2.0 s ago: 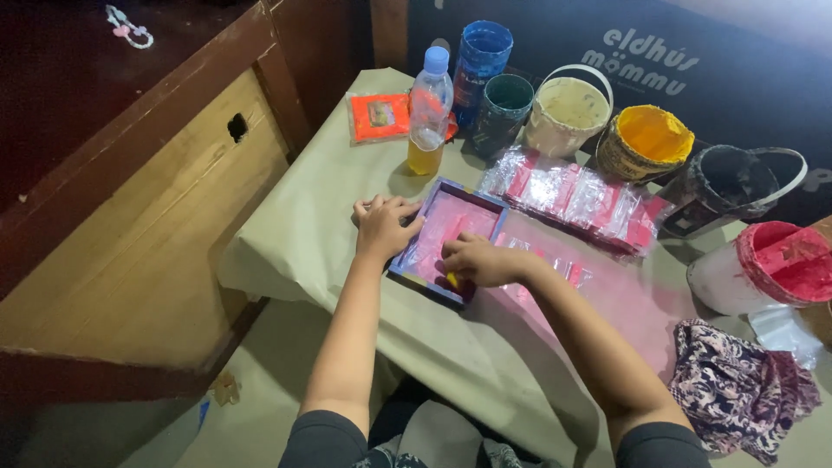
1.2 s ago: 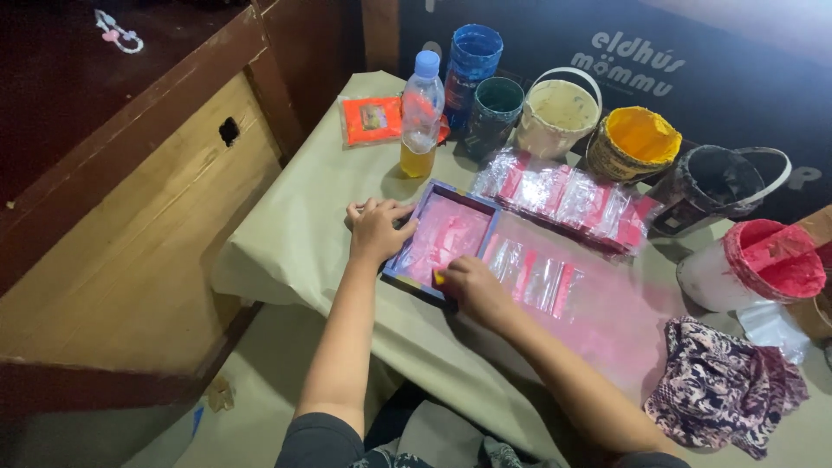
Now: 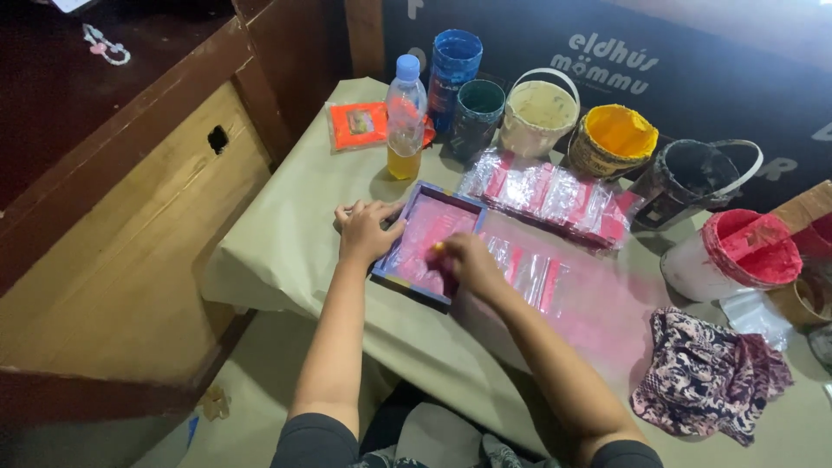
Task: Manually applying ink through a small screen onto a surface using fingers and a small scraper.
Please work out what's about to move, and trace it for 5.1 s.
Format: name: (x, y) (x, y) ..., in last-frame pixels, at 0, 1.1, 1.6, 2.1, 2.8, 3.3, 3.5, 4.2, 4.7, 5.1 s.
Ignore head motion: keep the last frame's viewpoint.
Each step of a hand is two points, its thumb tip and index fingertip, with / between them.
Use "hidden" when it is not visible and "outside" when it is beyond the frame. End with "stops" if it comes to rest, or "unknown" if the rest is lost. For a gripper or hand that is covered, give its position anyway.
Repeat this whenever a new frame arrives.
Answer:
small yellow scraper: (439, 248) (445, 242) (441, 256) (451, 223) (428, 280) (427, 284) (429, 274) (430, 258) (446, 210) (420, 249)
right hand: (442, 269)/(433, 263) (451, 258)/(444, 253) (444, 258)/(440, 260) (456, 232)/(455, 232) (432, 286)/(432, 283) (432, 291)/(427, 285) (438, 282)/(433, 274) (438, 279)/(431, 260) (453, 219)/(446, 214) (424, 265)/(420, 251)

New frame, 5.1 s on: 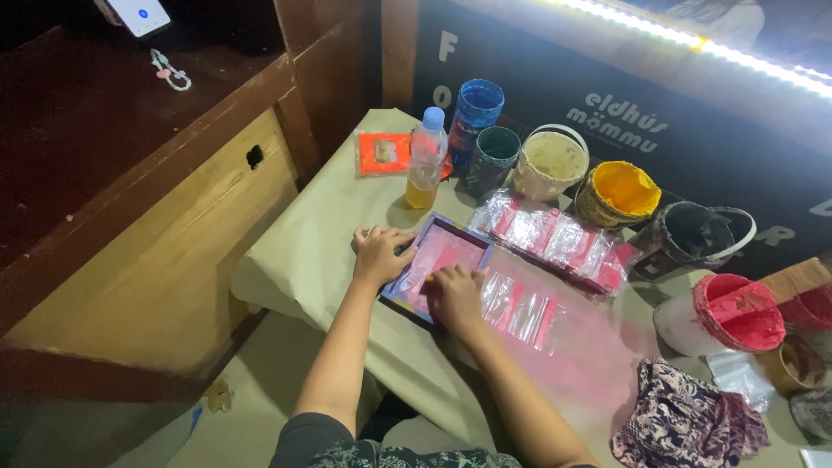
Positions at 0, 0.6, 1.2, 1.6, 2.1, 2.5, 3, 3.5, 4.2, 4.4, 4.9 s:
small yellow scraper: (432, 278) (462, 250) (431, 313) (414, 273) (435, 313) (432, 258) (440, 314) (461, 238) (442, 303) (466, 249) (441, 292)
right hand: (434, 293)/(432, 280) (468, 262)/(463, 258) (439, 321)/(433, 316) (415, 280)/(414, 276) (435, 320)/(435, 312) (437, 265)/(432, 261) (443, 322)/(441, 315) (467, 244)/(462, 241) (452, 313)/(447, 307) (471, 260)/(466, 255) (446, 317)/(443, 297)

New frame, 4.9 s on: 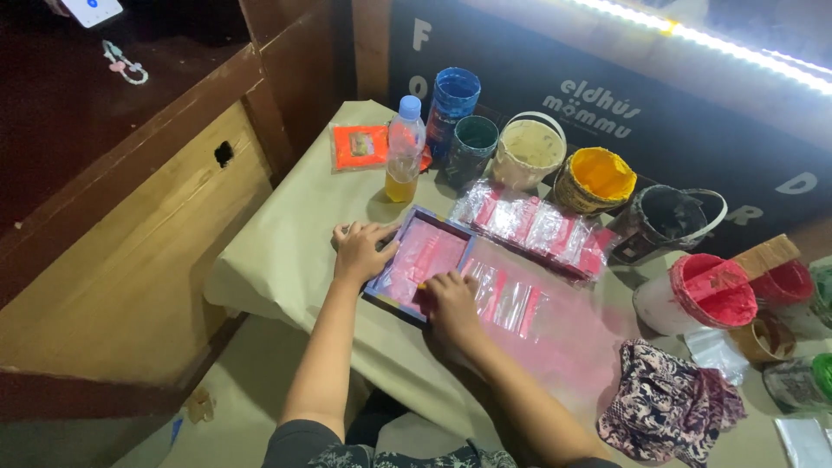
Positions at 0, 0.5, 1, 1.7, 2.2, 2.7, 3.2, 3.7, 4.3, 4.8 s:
small yellow scraper: (422, 286) (443, 236) (418, 279) (447, 240) (420, 302) (427, 249) (434, 260) (423, 284) (444, 233) (416, 295)
right hand: (429, 311)/(425, 291) (449, 248)/(444, 242) (423, 297)/(421, 284) (449, 246)/(449, 243) (425, 311)/(422, 305) (426, 257)/(428, 252) (439, 271)/(440, 268) (431, 308)/(429, 291) (448, 238)/(446, 239) (422, 306)/(420, 301)

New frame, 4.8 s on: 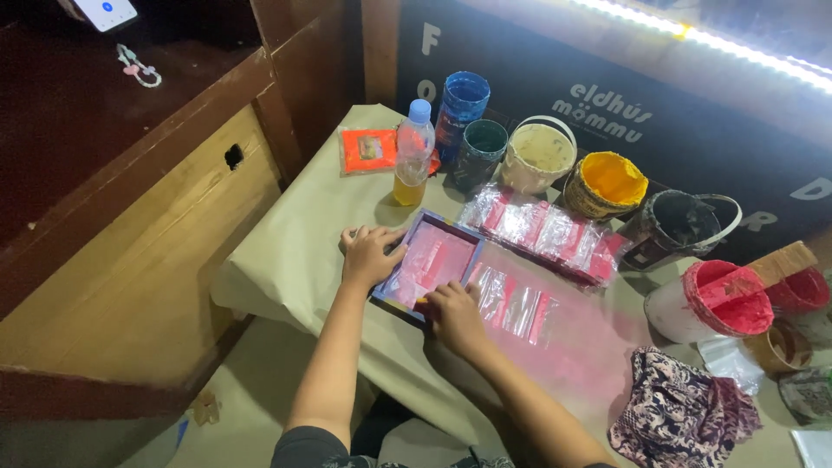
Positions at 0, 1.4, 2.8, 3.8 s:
small yellow scraper: (422, 300) (446, 239) (433, 298) (427, 311)
right hand: (429, 312)/(427, 307) (451, 245)/(447, 243) (439, 306)/(439, 303) (436, 322)/(434, 316)

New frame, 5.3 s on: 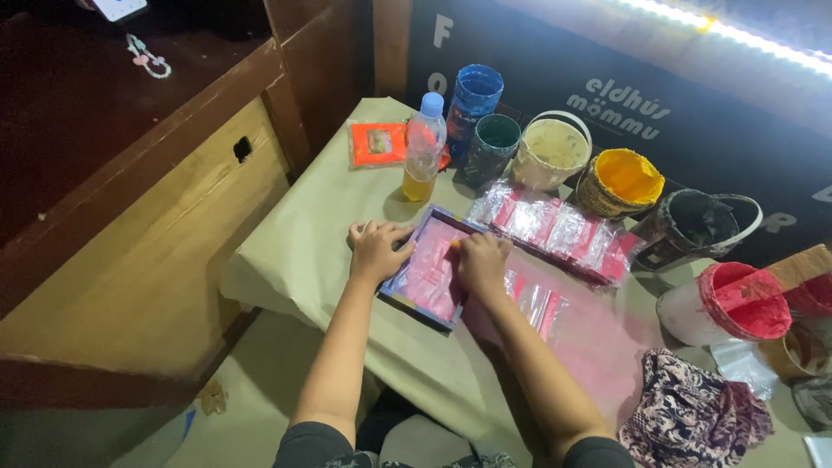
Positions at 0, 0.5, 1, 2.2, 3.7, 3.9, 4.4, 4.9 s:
small yellow scraper: (456, 244) (449, 267) (439, 269) (435, 256) (441, 305) (463, 254) (445, 284) (435, 313)
left hand: (415, 242)/(414, 231) (415, 243)/(414, 231) (415, 241)/(413, 229) (435, 322)/(408, 254) (437, 325)/(407, 256) (436, 324)/(407, 257) (434, 323)/(406, 257) (419, 329)/(410, 261)
right hand: (462, 252)/(460, 252) (448, 280)/(446, 279) (446, 287)/(442, 274) (440, 265)/(437, 256) (443, 309)/(441, 306) (467, 262)/(466, 258) (448, 303)/(442, 286) (449, 322)/(450, 310)

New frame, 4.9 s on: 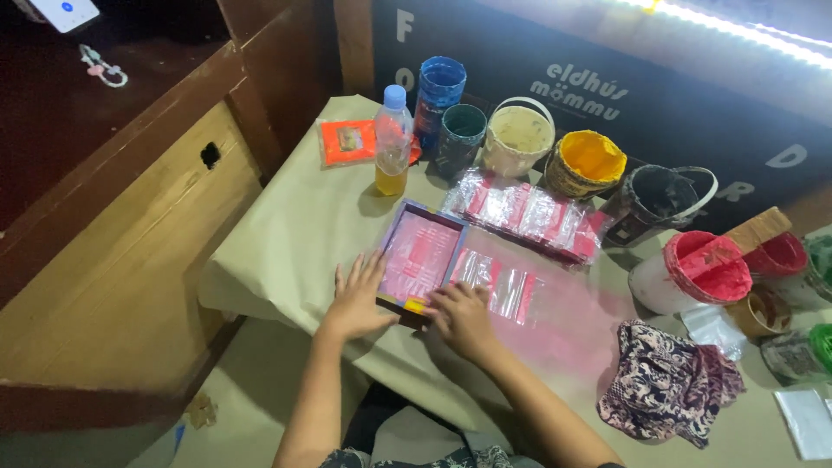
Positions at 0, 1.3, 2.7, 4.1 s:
small blue-framed printing screen: (420, 260) (419, 259) (343, 249) (328, 234)
left hand: (399, 321)/(386, 255) (380, 255)/(374, 246) (301, 250)/(294, 244) (320, 226)/(316, 209)
right hand: (429, 312)/(429, 301) (507, 292)/(510, 291) (395, 322)/(383, 293) (490, 295)/(482, 282)

